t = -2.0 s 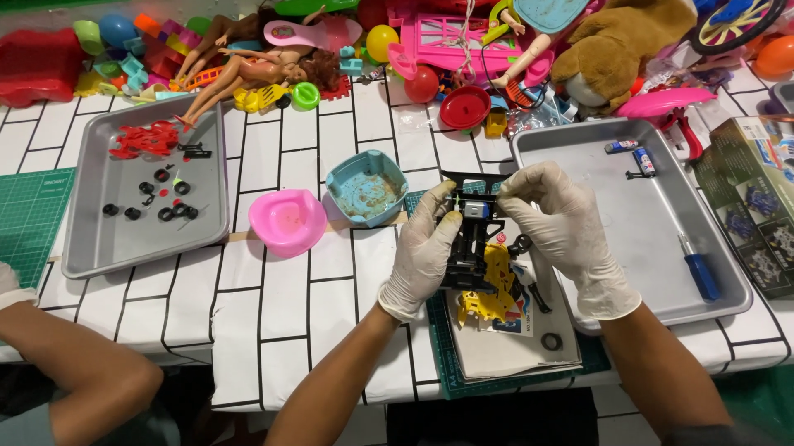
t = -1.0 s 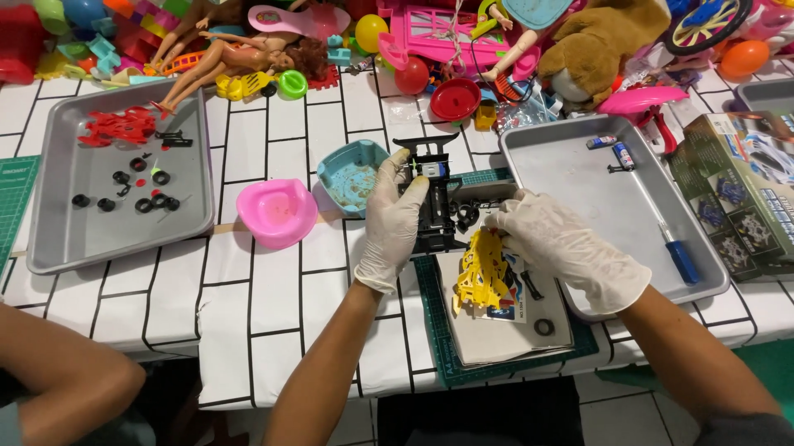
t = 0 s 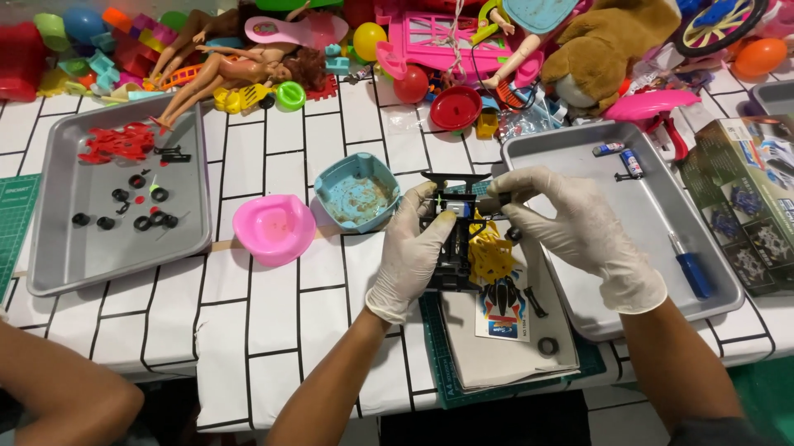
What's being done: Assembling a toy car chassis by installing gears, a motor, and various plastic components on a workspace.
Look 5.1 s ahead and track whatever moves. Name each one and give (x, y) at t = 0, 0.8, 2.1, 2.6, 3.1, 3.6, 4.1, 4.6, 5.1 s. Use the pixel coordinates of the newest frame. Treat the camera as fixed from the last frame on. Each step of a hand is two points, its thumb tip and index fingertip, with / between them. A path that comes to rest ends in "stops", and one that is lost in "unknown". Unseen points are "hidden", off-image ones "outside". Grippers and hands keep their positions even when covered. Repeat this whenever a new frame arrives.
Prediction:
black toy car chassis: (454, 233) (459, 236) (463, 236) (464, 238) (420, 211) (417, 208) (427, 208) (441, 198) (492, 211)
yellow car body shell: (490, 255) (490, 255) (490, 255) (490, 255) (476, 244) (501, 297) stops
small black wheel: (489, 204) (492, 204) (491, 206) (485, 206) (431, 171) (424, 168) (432, 167) (444, 169) hidden
small black wheel: hidden hidden hidden hidden hidden hidden hidden (501, 233) (531, 165)
left hand: (457, 214)/(445, 184) (458, 220)/(445, 187) (460, 225)/(447, 191) (463, 222)/(448, 191) (409, 189)/(398, 166) (400, 188)/(390, 170) (384, 175)/(385, 164) (382, 189)/(398, 168) (462, 228)/(464, 196)
right hand: (502, 208)/(491, 188) (497, 209)/(490, 187) (493, 211)/(485, 191) (490, 209)/(484, 191) (490, 255)/(482, 215) (505, 237)/(484, 221) (496, 219)/(486, 213) (508, 231)/(488, 229) (538, 158)/(525, 164)

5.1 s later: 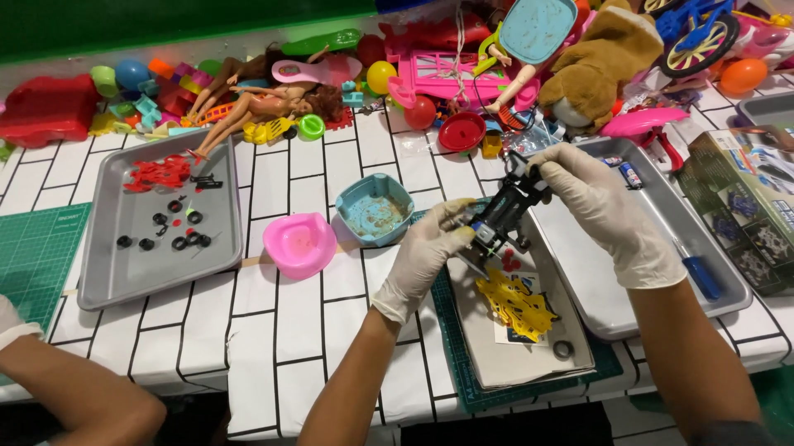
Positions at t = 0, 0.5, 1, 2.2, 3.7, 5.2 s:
black toy car chassis: (501, 216) (477, 193) (463, 138) (463, 162) (465, 164) (421, 150)
small black wheel: (535, 173) (527, 159) (523, 175) (499, 202) (499, 198) (460, 183)
left hand: (475, 231)/(475, 204) (473, 237)/(458, 200) (483, 187)/(457, 156) (475, 202)/(454, 168) (477, 209)/(442, 165) (442, 194)/(401, 159)
right hand: (541, 166)/(529, 174) (524, 164)/(524, 143) (522, 181)/(519, 157) (504, 204)/(494, 184) (500, 205)/(502, 188) (496, 222)/(487, 207)

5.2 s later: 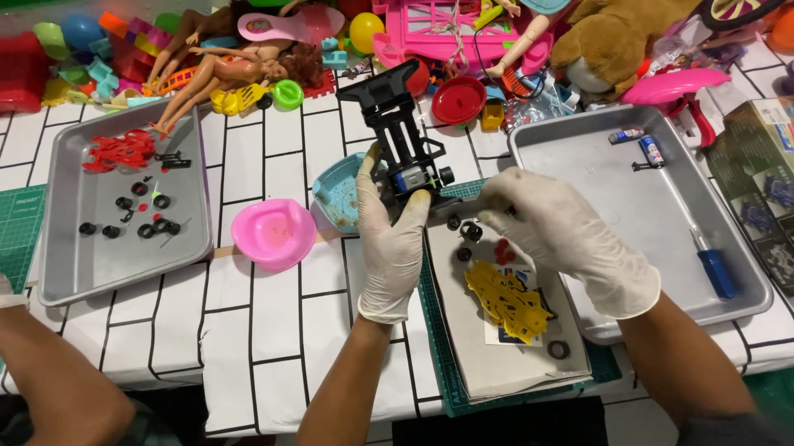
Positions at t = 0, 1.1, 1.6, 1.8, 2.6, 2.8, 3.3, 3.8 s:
black toy car chassis: (399, 136) (441, 149) (435, 156) (429, 155) (440, 163) (438, 165) (443, 164) (424, 153)
small black wheel: (445, 176) (483, 189) (483, 181) (481, 180) (479, 184) (477, 184) (481, 183) (469, 178)
left hand: (424, 190)/(377, 146) (459, 202)/(422, 157) (465, 204)/(423, 166) (464, 205)/(418, 170) (462, 210)/(420, 177) (463, 212)/(421, 177) (461, 212)/(424, 177) (453, 203)/(410, 172)
right hand: (488, 218)/(478, 200) (484, 193)/(488, 159) (475, 196)/(482, 170) (470, 198)/(483, 169) (474, 193)/(481, 175) (480, 193)/(483, 173) (476, 190)/(480, 171) (477, 186)/(477, 149)

